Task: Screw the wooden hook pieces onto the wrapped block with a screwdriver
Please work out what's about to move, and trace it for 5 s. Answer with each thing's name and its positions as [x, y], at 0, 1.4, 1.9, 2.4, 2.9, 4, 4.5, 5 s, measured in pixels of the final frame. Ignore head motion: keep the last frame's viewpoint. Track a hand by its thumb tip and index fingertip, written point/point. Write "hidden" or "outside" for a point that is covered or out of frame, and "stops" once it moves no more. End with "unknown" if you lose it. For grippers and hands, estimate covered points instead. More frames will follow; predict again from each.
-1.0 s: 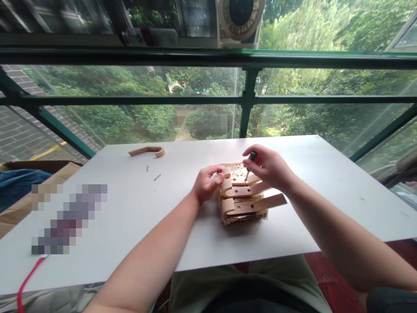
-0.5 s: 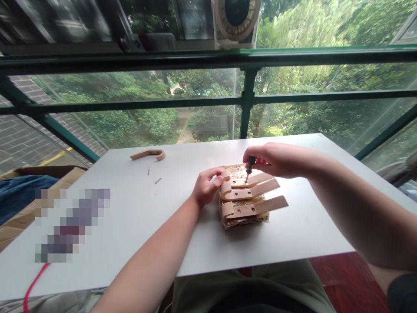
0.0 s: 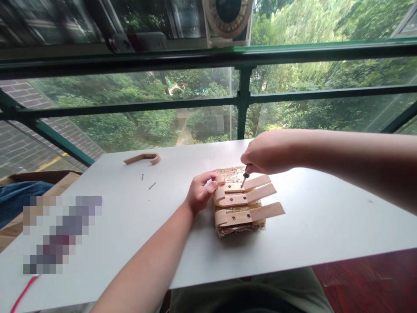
black-handled screwdriver: [248, 171] [244, 171] [248, 172] [245, 165] [269, 171] hidden hidden hidden
left hand: [218, 181]/[223, 184] [218, 186]/[218, 189] [219, 187]/[216, 189] [218, 186]/[219, 188] [217, 185]/[219, 188] [221, 187]/[221, 189] [221, 185]/[219, 193] [218, 183]/[222, 192]
right hand: [250, 170]/[259, 169] [243, 174]/[249, 168] [247, 175]/[257, 172] [242, 168]/[247, 165] [266, 179]/[254, 173] [264, 176]/[250, 177] [265, 174]/[252, 178] [269, 175]/[259, 175]

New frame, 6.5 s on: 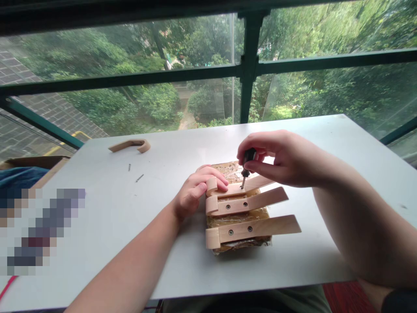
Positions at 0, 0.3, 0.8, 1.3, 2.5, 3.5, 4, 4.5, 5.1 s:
black-handled screwdriver: [247, 166] [247, 167] [248, 169] [250, 169] [253, 174] [250, 176] [252, 174] [254, 173] [249, 172]
left hand: [208, 183]/[225, 192] [209, 184]/[225, 192] [210, 184]/[225, 193] [210, 185]/[225, 192] [212, 191]/[225, 192] stops
right hand: [247, 166]/[241, 163] [250, 168]/[239, 165] [253, 172]/[242, 171] [244, 172]/[254, 167] [263, 175]/[250, 175] [261, 183]/[244, 183] [261, 178]/[247, 176] [251, 183]/[259, 177] [257, 181]/[243, 176]

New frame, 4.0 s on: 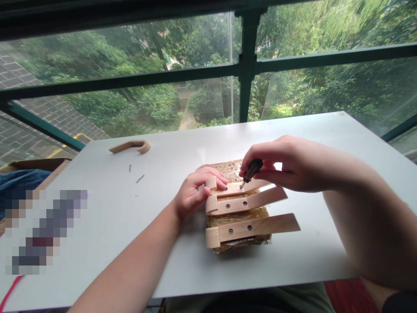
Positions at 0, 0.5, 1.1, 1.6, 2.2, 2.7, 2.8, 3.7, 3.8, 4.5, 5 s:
black-handled screwdriver: [250, 173] [252, 172] [248, 171] [249, 172] [246, 168] [246, 171] [247, 171] [250, 175] [250, 176] [233, 171] [234, 171]
right hand: [260, 176]/[246, 176] [249, 182]/[257, 176] [256, 180]/[241, 175] [257, 175]/[246, 172] [246, 173]/[246, 170] [258, 174]/[239, 170] [257, 173]/[241, 170] [247, 192]/[242, 185] [254, 191]/[237, 182] [239, 179]/[228, 174] [238, 176]/[230, 171]

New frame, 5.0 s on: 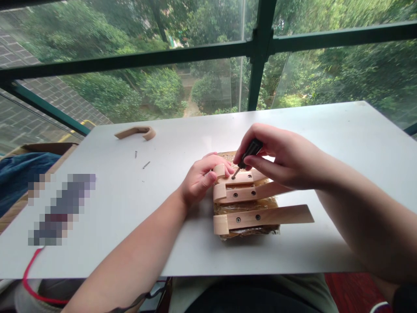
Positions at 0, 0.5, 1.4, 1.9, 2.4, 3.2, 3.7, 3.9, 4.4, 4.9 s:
black-handled screwdriver: [246, 158] [249, 159] [248, 148] [243, 146] [252, 148] [246, 159] [245, 159] [243, 158] [241, 169] [242, 162]
left hand: [219, 173]/[229, 180] [219, 173]/[230, 180] [209, 157]/[229, 170] [216, 160]/[216, 159] [216, 159]/[215, 161] [217, 161]/[220, 167] stops
right hand: [249, 164]/[242, 157] [252, 165]/[245, 159] [259, 156]/[246, 150] [256, 159]/[243, 151] [257, 152]/[247, 147] [258, 167]/[241, 159] [237, 165]/[251, 159] [243, 164]/[246, 157] [257, 174]/[236, 169] [238, 169]/[249, 163]

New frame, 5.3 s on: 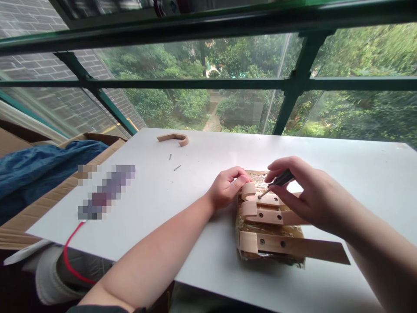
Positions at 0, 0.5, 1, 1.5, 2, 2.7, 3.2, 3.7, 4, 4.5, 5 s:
black-handled screwdriver: [276, 183] [275, 185] [278, 182] [279, 181] [287, 173] [289, 165] [287, 165] [311, 160] [301, 177] [297, 181] [297, 185]
left hand: [248, 177]/[250, 184] [248, 176]/[249, 185] [247, 176]/[248, 184] [248, 176]/[249, 184] [247, 175]/[248, 185] [255, 193]/[253, 182] [251, 187]/[248, 187] [250, 182]/[247, 185] [243, 175]/[242, 177] stops
right hand: [275, 191]/[270, 176] [286, 193]/[273, 184] [271, 186]/[287, 185] [276, 185]/[281, 183] [284, 169]/[290, 170] [300, 160]/[300, 156] [296, 158]/[294, 160] [309, 154]/[318, 153] [299, 180]/[300, 174] [298, 188]/[292, 180] [303, 191]/[290, 186]

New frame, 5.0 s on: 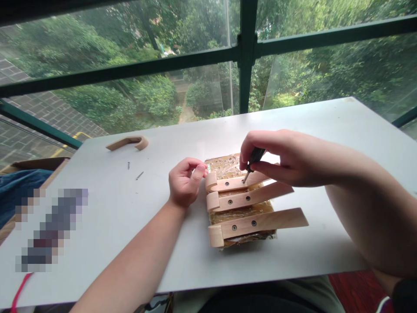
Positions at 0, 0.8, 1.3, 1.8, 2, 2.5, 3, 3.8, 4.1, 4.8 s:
black-handled screwdriver: [252, 164] [254, 166] [252, 164] [251, 164] [251, 162] [251, 166] [252, 168] [245, 172] [245, 174] [254, 169]
right hand: [260, 169]/[245, 168] [272, 172]/[251, 173] [264, 167]/[248, 166] [256, 169]/[253, 166] [251, 171]/[259, 165] [245, 170]/[242, 171] [266, 169]/[247, 171] [237, 178]/[241, 179] [245, 185]/[236, 174] [243, 164]/[263, 168]

